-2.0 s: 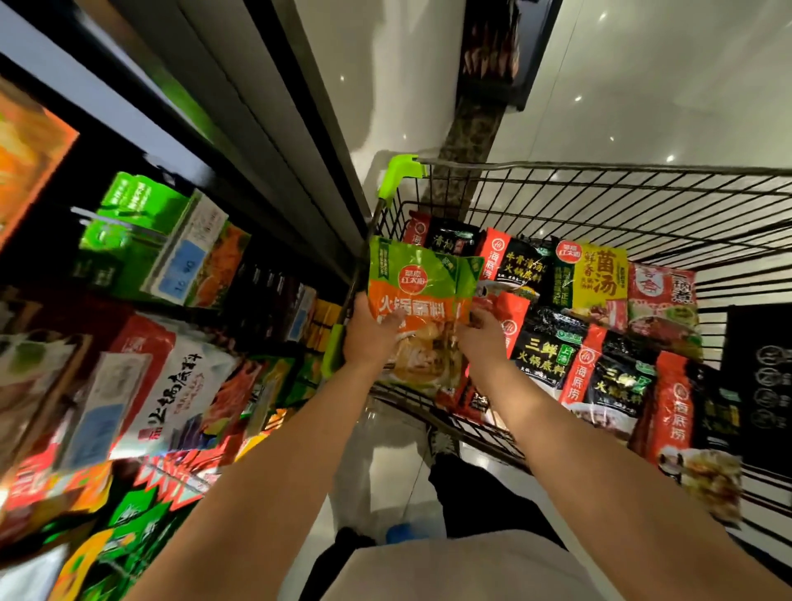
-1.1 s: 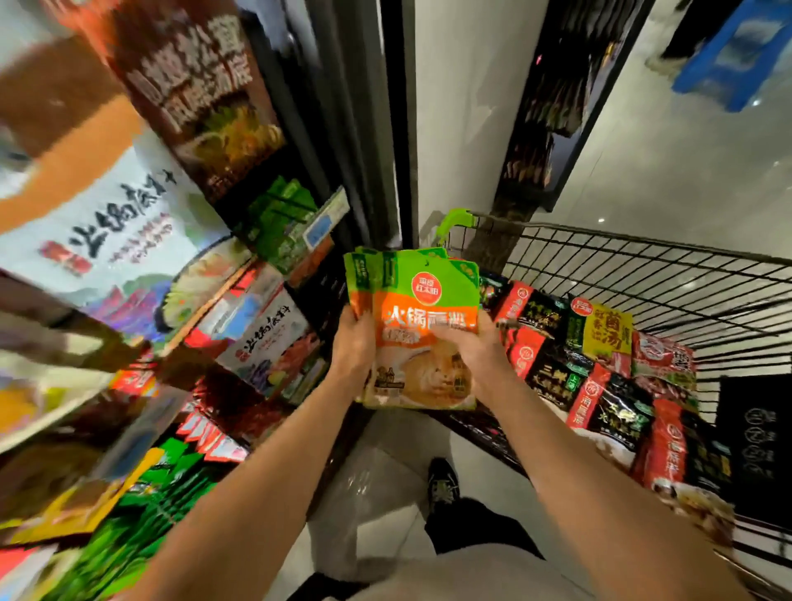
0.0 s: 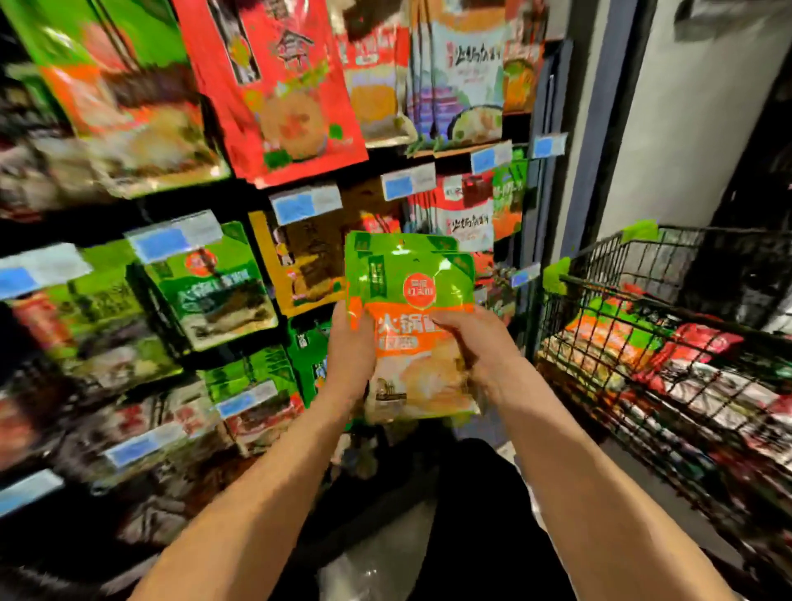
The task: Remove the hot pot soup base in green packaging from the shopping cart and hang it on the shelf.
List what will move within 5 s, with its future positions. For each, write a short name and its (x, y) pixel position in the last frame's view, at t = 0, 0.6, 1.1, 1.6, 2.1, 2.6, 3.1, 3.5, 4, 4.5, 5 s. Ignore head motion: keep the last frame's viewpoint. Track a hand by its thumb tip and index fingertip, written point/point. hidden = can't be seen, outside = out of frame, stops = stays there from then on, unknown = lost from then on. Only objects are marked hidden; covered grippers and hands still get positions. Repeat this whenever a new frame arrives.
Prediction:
first bunch of green and orange packets: (413, 328) (275, 255) (181, 161) (135, 105) (146, 101) (159, 120) (142, 109) (136, 113) (135, 106) stops
left hand: (360, 309)/(367, 301) (183, 223)/(200, 226) (35, 94)/(100, 150) outside/(24, 97) (13, 43)/(23, 90) (25, 51)/(83, 108) (21, 72)/(31, 78) (14, 64)/(55, 84) (16, 49)/(63, 91) (13, 20)/(63, 78) (31, 50)/(61, 87)
right hand: (425, 324)/(429, 315) (307, 238)/(311, 220) (215, 143)/(219, 120) (162, 80)/(177, 67) (171, 83)/(173, 62) (179, 99)/(182, 93) (175, 96)/(173, 74) (174, 102)/(166, 82) (172, 93)/(169, 69) (174, 79)/(173, 55) (167, 70)/(175, 54)

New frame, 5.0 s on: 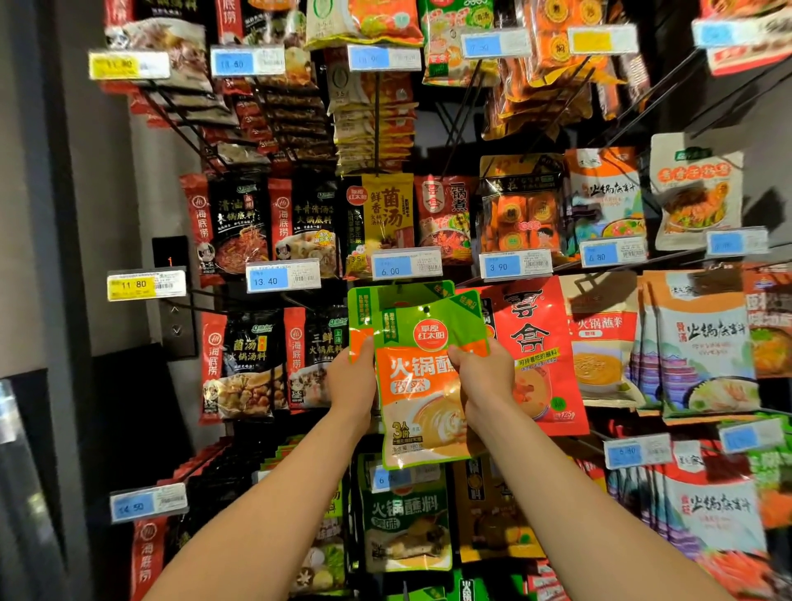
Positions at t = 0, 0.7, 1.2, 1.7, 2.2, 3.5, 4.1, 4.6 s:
first bunch of green and orange packets: (420, 377) (410, 368) (406, 370) (401, 360) (401, 359) (400, 358) hidden hidden
left hand: (369, 339)/(376, 360) (361, 337)/(364, 344) (367, 344)/(380, 362) (360, 336)/(370, 360) (369, 347)/(372, 358) (489, 499)/(498, 490) outside outside
right hand: (442, 353)/(450, 342) (437, 345)/(440, 342) (430, 342)/(430, 344) (432, 339)/(428, 343) (437, 374)/(447, 359) (536, 486)/(523, 474) outside outside

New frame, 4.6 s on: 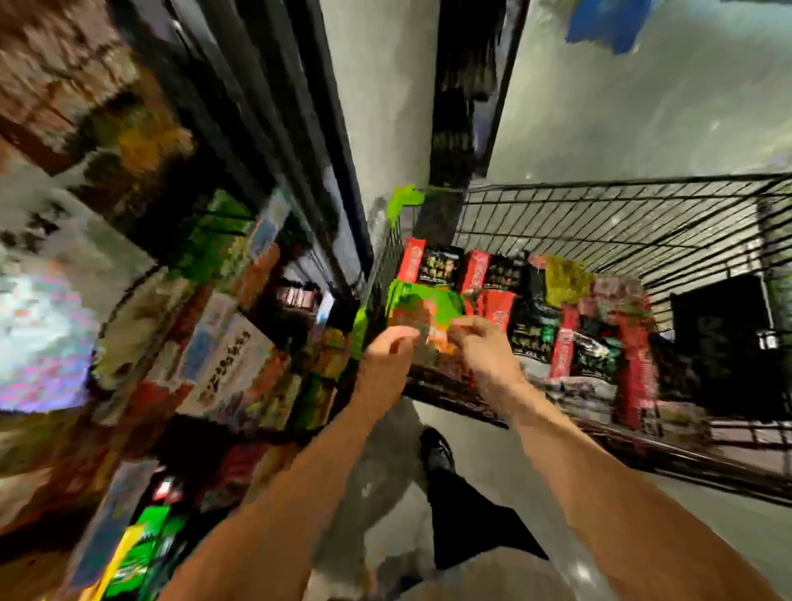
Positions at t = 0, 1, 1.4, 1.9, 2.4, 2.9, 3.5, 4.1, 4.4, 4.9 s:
second bunch of green and orange packets: (427, 322) (422, 324) (447, 309) (419, 313) (418, 318) (432, 308) (438, 310) (420, 311) (418, 314) (424, 299)
left hand: (410, 344)/(419, 341) (418, 316)/(412, 311) (445, 309)/(430, 302) (408, 307)/(395, 305) (405, 314)/(395, 311) (410, 303)/(401, 300) (425, 287)/(409, 296) (407, 304)/(386, 299) (407, 307)/(387, 305) (404, 296)/(385, 292)
right hand: (447, 332)/(441, 329) (435, 332)/(431, 325) (464, 315)/(458, 307) (428, 322)/(433, 323) (434, 338)/(444, 332) (468, 312)/(469, 305) (463, 308)/(463, 301) (437, 323)/(439, 325) (433, 325)/(435, 329) (463, 309)/(454, 312)

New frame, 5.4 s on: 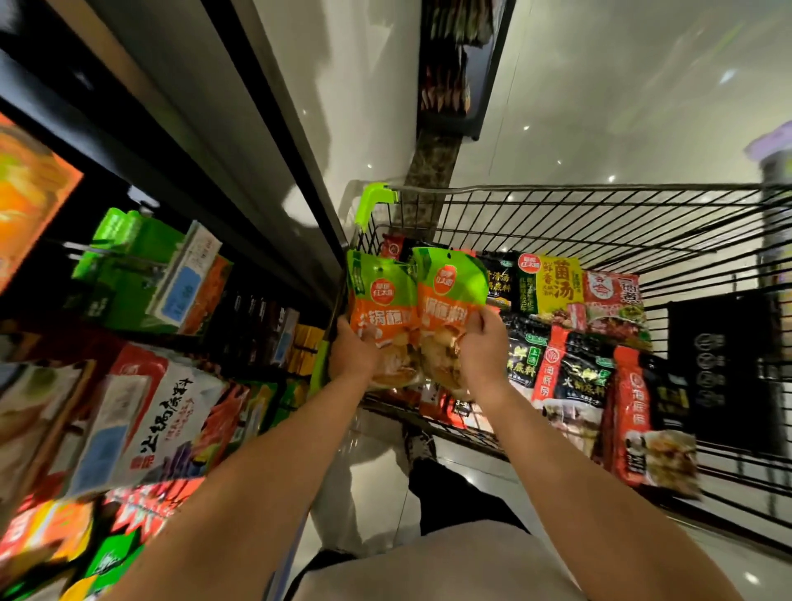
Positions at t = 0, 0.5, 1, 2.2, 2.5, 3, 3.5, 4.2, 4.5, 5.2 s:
second bunch of green and orange packets: (416, 318) (421, 310) (388, 306) outside outside outside outside outside outside outside
left hand: (372, 324)/(357, 321) (366, 304)/(355, 307) (336, 285)/(346, 298) outside outside outside unknown
right hand: (473, 309)/(457, 315) (472, 306)/(453, 305) (396, 310)/(419, 284) outside outside outside outside unknown

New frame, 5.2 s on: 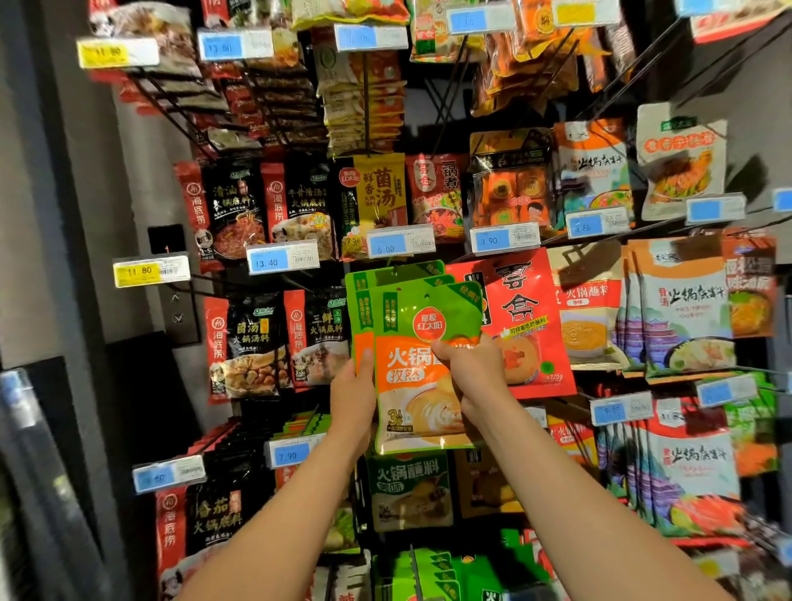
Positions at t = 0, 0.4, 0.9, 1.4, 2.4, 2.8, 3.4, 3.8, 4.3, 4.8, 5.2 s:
second bunch of green and orange packets: (424, 367) (423, 365) (419, 359) (414, 365) (397, 374) (394, 351) (397, 336) stops
left hand: (366, 348)/(385, 358) (361, 330)/(375, 350) (360, 324)/(372, 346) (362, 328)/(375, 343) (364, 349)/(363, 352) (351, 334)/(362, 354) (356, 309)/(359, 329) (352, 315)/(356, 343) (345, 350)/(362, 355) (377, 408)/(353, 400) (544, 546)/(553, 544)
right hand: (429, 349)/(442, 336) (428, 340)/(444, 329) (424, 338)/(435, 324) (433, 330)/(444, 327) (408, 341)/(415, 337) (435, 330)/(425, 350) (436, 313)/(430, 330) (435, 318)/(428, 336) (456, 358)/(446, 371) (453, 386)/(444, 387) (585, 518)/(573, 513)

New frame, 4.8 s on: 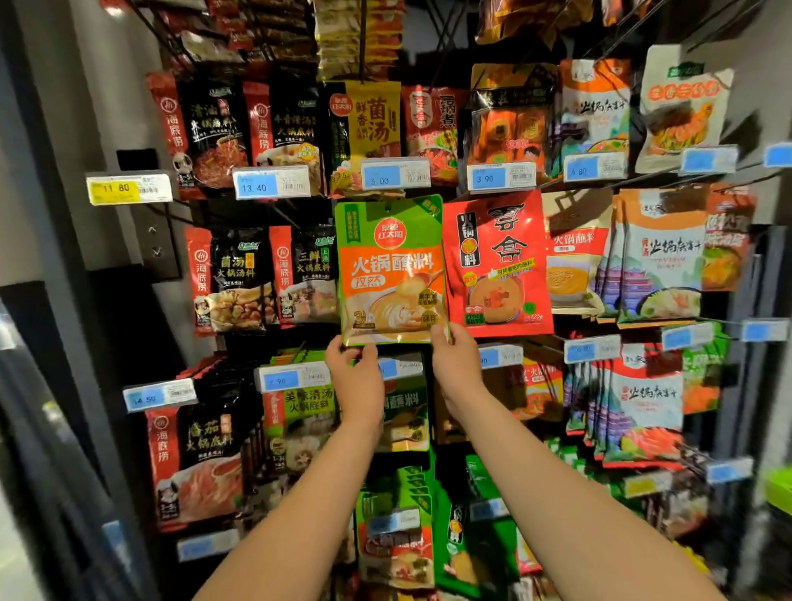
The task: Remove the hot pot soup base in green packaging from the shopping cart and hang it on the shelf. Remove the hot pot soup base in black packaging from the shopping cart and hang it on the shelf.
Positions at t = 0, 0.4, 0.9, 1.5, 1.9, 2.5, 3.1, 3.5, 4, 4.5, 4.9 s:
left hand: (366, 341)/(341, 334) (511, 466)/(519, 464) (757, 531)/(791, 533) outside outside outside outside outside outside outside outside
right hand: (439, 323)/(431, 324) (549, 443)/(539, 439) outside outside outside outside outside outside outside outside outside

